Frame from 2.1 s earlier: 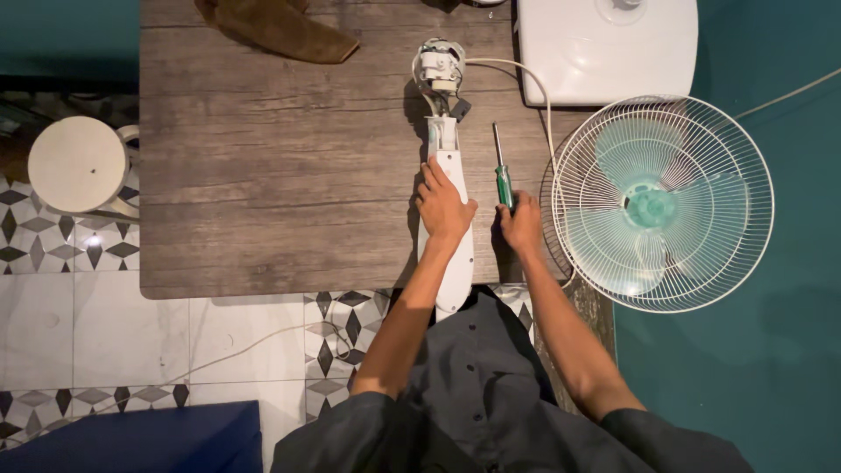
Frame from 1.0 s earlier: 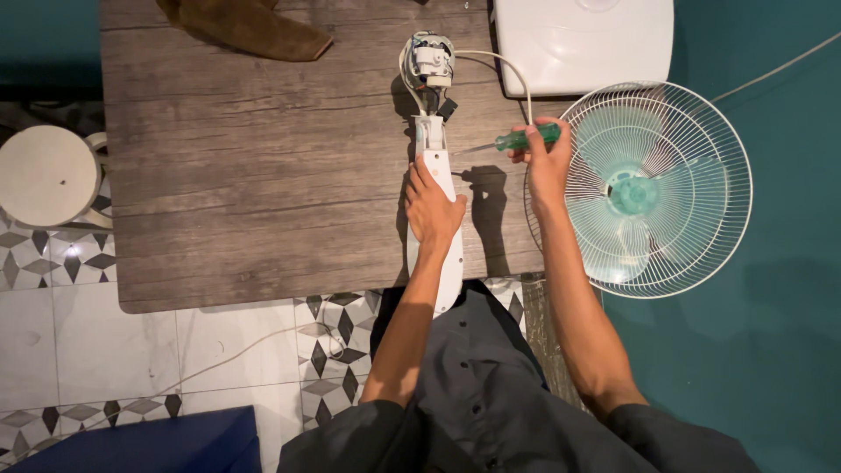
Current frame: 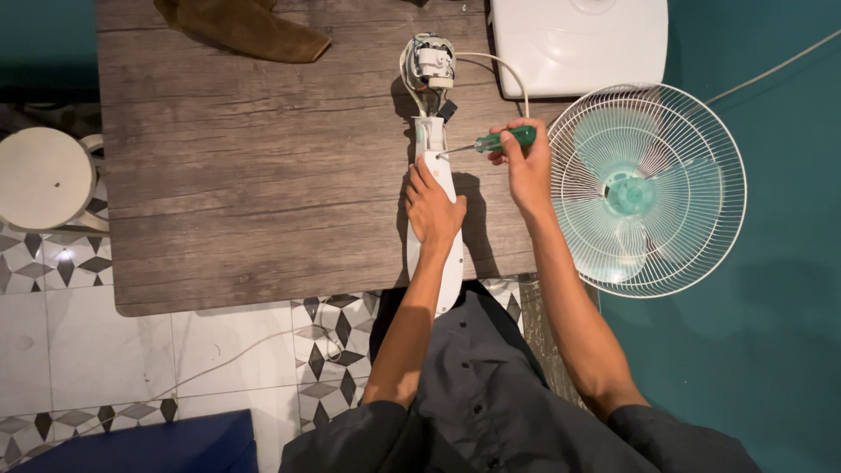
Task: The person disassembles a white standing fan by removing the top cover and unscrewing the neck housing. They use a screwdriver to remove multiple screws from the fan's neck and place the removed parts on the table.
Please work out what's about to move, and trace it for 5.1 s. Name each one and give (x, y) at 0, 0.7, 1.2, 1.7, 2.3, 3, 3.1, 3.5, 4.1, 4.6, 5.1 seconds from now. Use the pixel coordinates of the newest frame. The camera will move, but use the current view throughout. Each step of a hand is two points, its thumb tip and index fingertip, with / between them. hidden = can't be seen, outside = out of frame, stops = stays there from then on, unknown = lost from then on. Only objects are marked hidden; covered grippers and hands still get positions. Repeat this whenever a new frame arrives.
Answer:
green-handled screwdriver: (489, 143) (480, 144) (479, 145) (474, 145) (468, 147) (471, 143) (471, 144) (477, 144) (473, 150) (460, 146) (452, 140)
right hand: (506, 133)/(511, 127) (491, 137)/(498, 130) (490, 137)/(499, 129) (484, 138)/(496, 127) (479, 137)/(489, 129) (482, 132)/(491, 123) (483, 133)/(492, 123) (489, 133)/(498, 126) (483, 139)/(497, 135) (470, 139)/(479, 129) (454, 136)/(469, 120)

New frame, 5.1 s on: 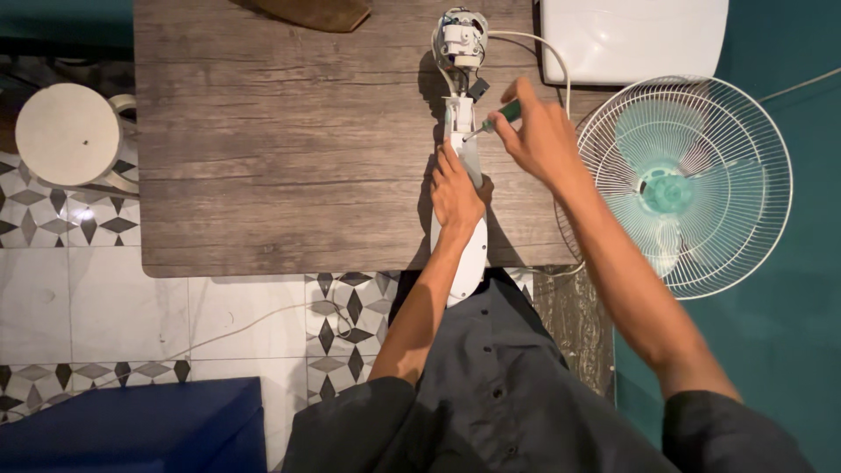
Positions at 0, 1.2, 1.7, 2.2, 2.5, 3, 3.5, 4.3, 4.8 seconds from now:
green-handled screwdriver: (491, 122) (498, 129) (495, 127) (494, 130) (495, 132) (490, 129) (479, 132) stops
right hand: (494, 117)/(511, 102) (524, 126)/(502, 112) (510, 133)/(520, 126) (521, 129)/(517, 124) (515, 127)/(509, 118) (490, 131)/(517, 118) (496, 125)/(481, 119) (486, 136)/(486, 114) (507, 130)/(502, 120)

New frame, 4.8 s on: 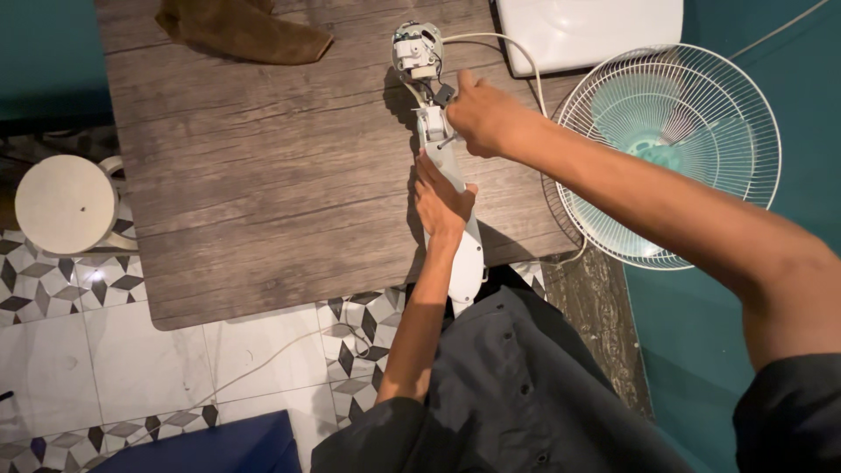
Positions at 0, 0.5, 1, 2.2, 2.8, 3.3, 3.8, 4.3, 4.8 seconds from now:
right hand: (480, 130)/(474, 121) (450, 136)/(459, 118) (468, 134)/(475, 119) (464, 134)/(468, 119) (482, 130)/(466, 116) stops

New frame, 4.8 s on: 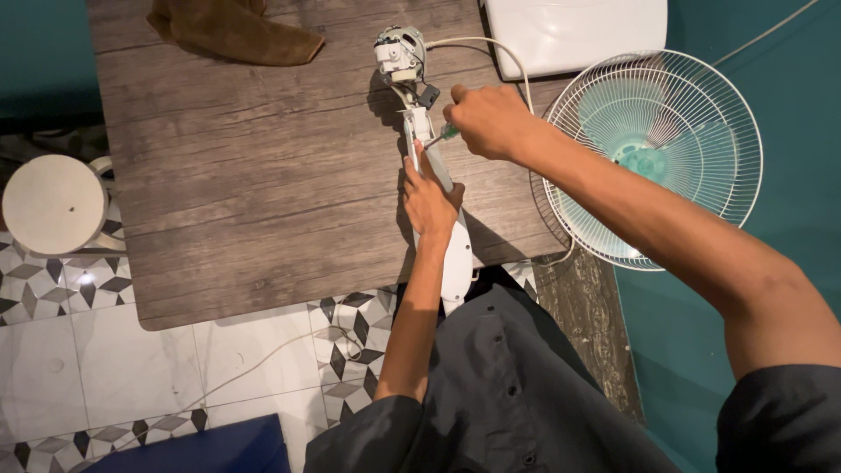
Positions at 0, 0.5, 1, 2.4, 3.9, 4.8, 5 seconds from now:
green-handled screwdriver: (448, 131) (448, 134) (445, 132) (438, 138) (531, 193) (507, 238) (504, 228)
white fan neck with motor: (432, 177) (432, 178) (432, 177) (431, 180) (424, 186) (414, 193) (410, 188)
left hand: (458, 187)/(414, 142) (459, 188)/(412, 142) (458, 187)/(412, 140) (460, 187)/(408, 144) (445, 184)/(390, 160) (449, 256)/(420, 232) (454, 247)/(405, 229)
right hand: (475, 129)/(458, 119) (475, 133)/(449, 121) (449, 136)/(453, 121) (457, 131)/(453, 122) (538, 205)/(542, 187) (523, 247)/(521, 230) (527, 236)/(530, 218)

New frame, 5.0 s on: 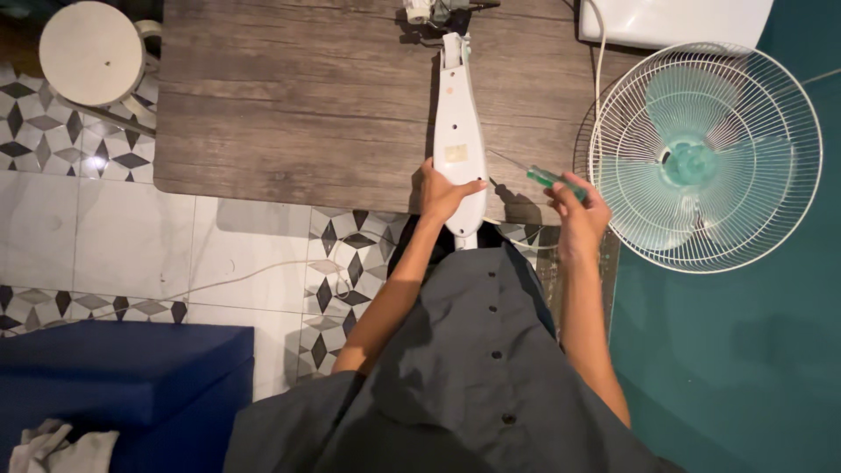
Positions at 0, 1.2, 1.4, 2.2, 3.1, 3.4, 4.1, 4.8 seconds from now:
green-handled screwdriver: (539, 175) (557, 122) (549, 112) (519, 86) (511, 88) (512, 82) (513, 92) (515, 94)
white fan neck with motor: (457, 114) (496, 97) (493, 96) (486, 90) (485, 88) (482, 89) (482, 90) (479, 82)
left hand: (483, 184)/(439, 157) (516, 178)/(467, 133) (513, 178)/(465, 132) (512, 172)/(466, 113) (517, 169)/(489, 106) (519, 167)/(492, 105) (518, 167)/(493, 106) (497, 164)/(473, 100)
right hand: (559, 186)/(566, 172) (572, 128)/(581, 118) (559, 116)/(571, 103) (520, 88)/(534, 77) (518, 103)/(522, 85) (512, 75)/(534, 68) (530, 96)/(511, 75) (521, 103)/(531, 92)

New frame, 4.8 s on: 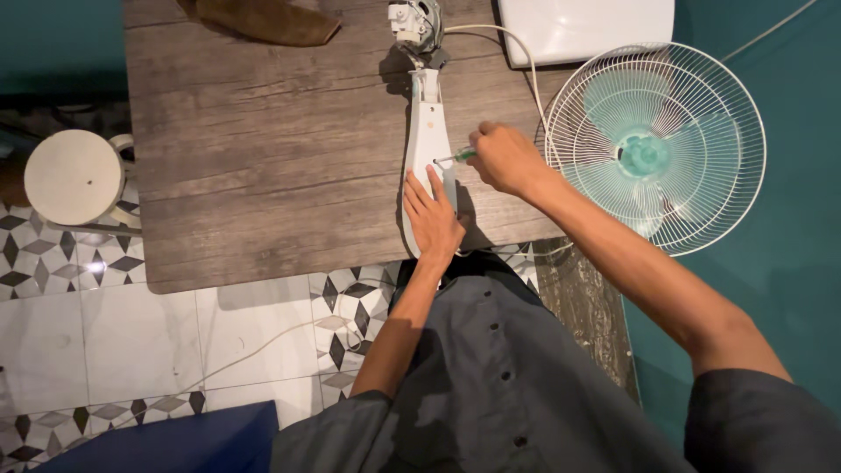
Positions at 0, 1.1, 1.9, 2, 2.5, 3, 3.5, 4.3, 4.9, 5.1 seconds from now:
left hand: (464, 215)/(427, 166) (447, 209)/(428, 168) (452, 210)/(430, 168) (451, 208)/(429, 166) (452, 211)/(431, 168) (455, 212)/(430, 167) (452, 209)/(429, 166) (459, 213)/(425, 166) stops
right hand: (471, 161)/(479, 150) (488, 169)/(480, 144) (495, 173)/(479, 149) (492, 173)/(480, 146) (488, 169)/(499, 156) (482, 158)/(498, 160) (492, 179)/(485, 154) (483, 172)/(484, 154) (470, 157)/(468, 139) (455, 151)/(457, 143)

